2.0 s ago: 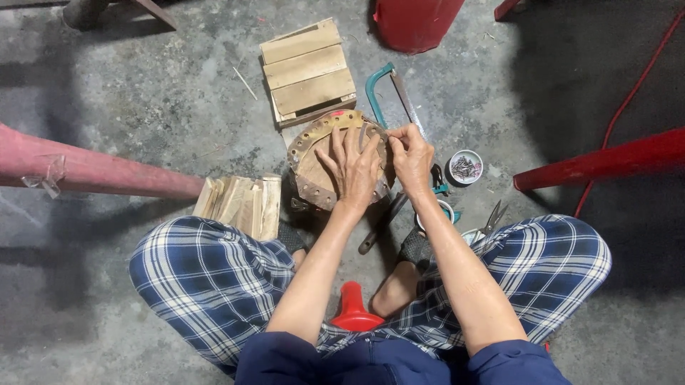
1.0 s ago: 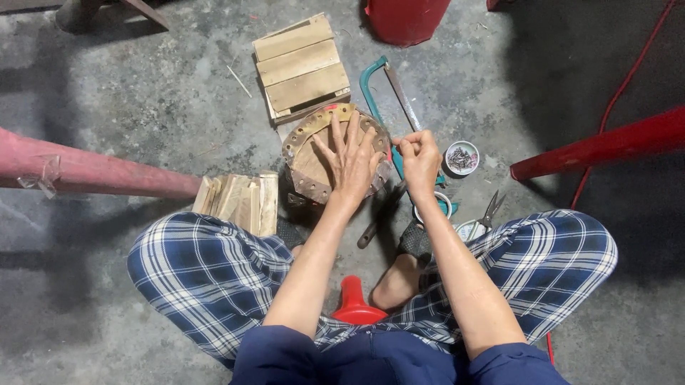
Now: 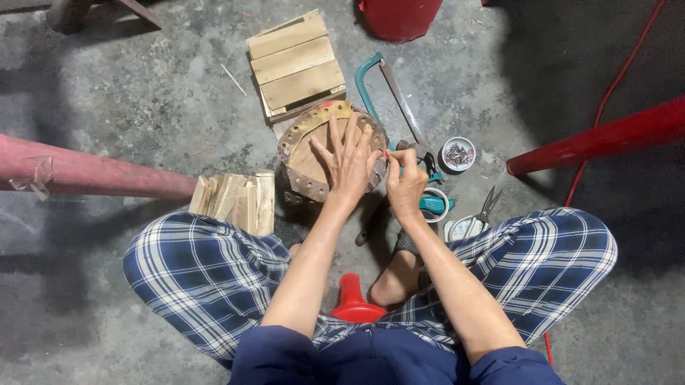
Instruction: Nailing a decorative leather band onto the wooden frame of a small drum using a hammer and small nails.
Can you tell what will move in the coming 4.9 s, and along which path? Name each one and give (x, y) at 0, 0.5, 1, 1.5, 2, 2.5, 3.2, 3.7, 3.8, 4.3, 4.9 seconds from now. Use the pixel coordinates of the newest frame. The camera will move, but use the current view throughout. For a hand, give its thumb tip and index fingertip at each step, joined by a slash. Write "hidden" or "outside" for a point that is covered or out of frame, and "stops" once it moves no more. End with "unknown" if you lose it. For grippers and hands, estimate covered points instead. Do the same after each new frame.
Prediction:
right hand: (390, 156)/(391, 157) (397, 155)/(397, 155) (393, 145)/(393, 143) (395, 149)/(393, 147) (398, 143)/(398, 142) (397, 143)/(395, 142) (395, 144)/(396, 143) (394, 144)/(394, 143) (394, 144)/(395, 142) (388, 141)/(388, 137) (388, 139)/(392, 139)

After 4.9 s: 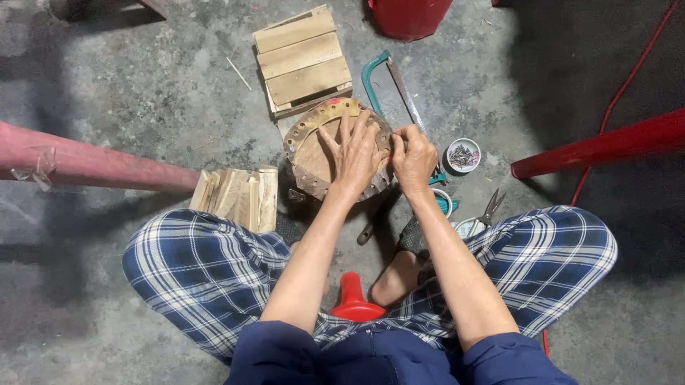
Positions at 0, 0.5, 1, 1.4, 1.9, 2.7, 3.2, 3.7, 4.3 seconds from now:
left hand: (381, 156)/(376, 129) (383, 157)/(377, 130) (383, 157)/(377, 131) (384, 157)/(377, 129) (376, 146)/(372, 130) (342, 123)/(335, 95) (339, 124)/(339, 98) (381, 155)/(386, 140) (377, 157)/(386, 143)

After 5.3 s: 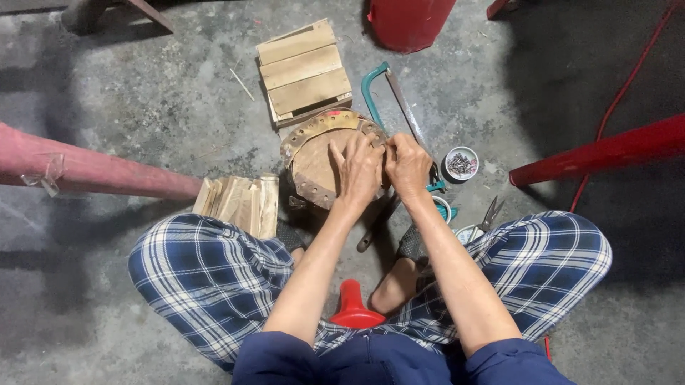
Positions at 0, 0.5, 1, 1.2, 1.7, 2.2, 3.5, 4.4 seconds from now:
claw hammer with dark handle: (389, 206) (389, 206) (389, 206) (389, 206) (389, 206) (389, 206) (396, 195) (406, 192)
left hand: (377, 160)/(383, 151) (382, 149)/(385, 144) (382, 147)/(384, 144) stops
right hand: (389, 144)/(389, 144) (385, 144)/(387, 143) (385, 142)/(386, 140) (386, 141)/(386, 139) (386, 139)/(388, 137) (389, 137)/(389, 136) (410, 177)/(416, 178) (405, 175)/(409, 175)

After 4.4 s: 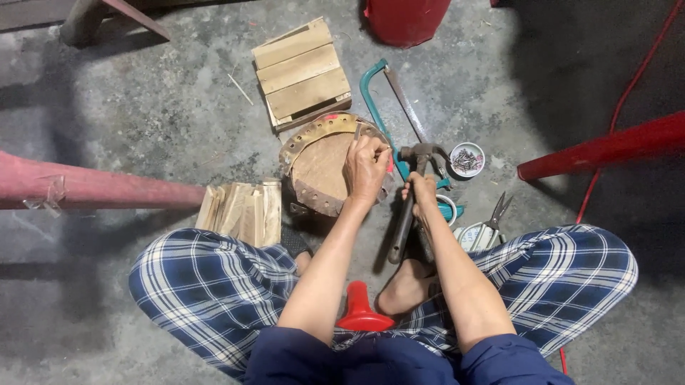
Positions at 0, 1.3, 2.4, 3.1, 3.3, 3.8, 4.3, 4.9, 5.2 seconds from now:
claw hammer with dark handle: (412, 195) (432, 156) (426, 158) (436, 156) (425, 156) (427, 159) (437, 151) (449, 148) (448, 149)
right hand: (410, 178)/(414, 178) (413, 159)/(423, 146) (411, 161)/(425, 155) (417, 156)/(424, 148) (413, 156)/(424, 149) (417, 161)/(427, 152) (421, 152)/(430, 141) (439, 147)/(441, 149) (438, 149)/(441, 152)

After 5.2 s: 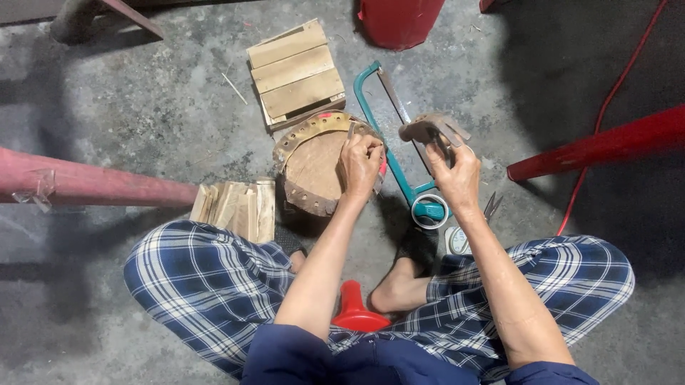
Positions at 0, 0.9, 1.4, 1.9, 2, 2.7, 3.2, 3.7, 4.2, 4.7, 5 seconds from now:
claw hammer with dark handle: (440, 145) (431, 145) (425, 150) (427, 146) (414, 153) (414, 149) (415, 152) (416, 151) (416, 151) (425, 147) (416, 151)
right hand: (430, 145)/(433, 148) (421, 145)/(421, 153) (413, 150)/(414, 150) (413, 149)/(415, 143) (408, 151)/(411, 147) (408, 150)/(413, 150) (404, 150)/(411, 157) (407, 151)/(411, 159) (408, 151)/(413, 158) (416, 150)/(420, 146) (408, 152)/(412, 144)

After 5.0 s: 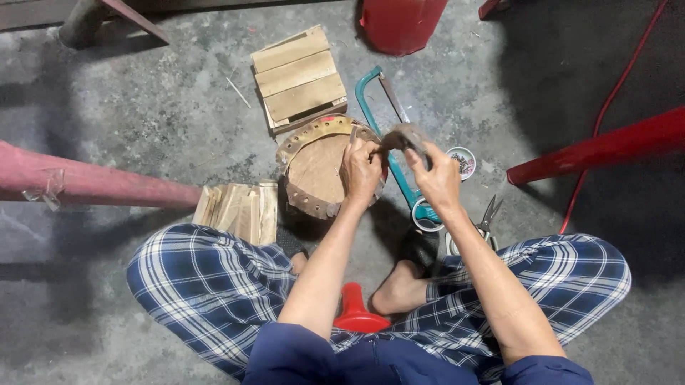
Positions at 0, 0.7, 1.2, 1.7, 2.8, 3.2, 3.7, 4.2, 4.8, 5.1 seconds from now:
claw hammer with dark handle: (417, 153) (413, 156) (420, 152) (423, 154) (430, 147) (429, 143) (428, 145) (422, 152) (413, 154) (421, 146)

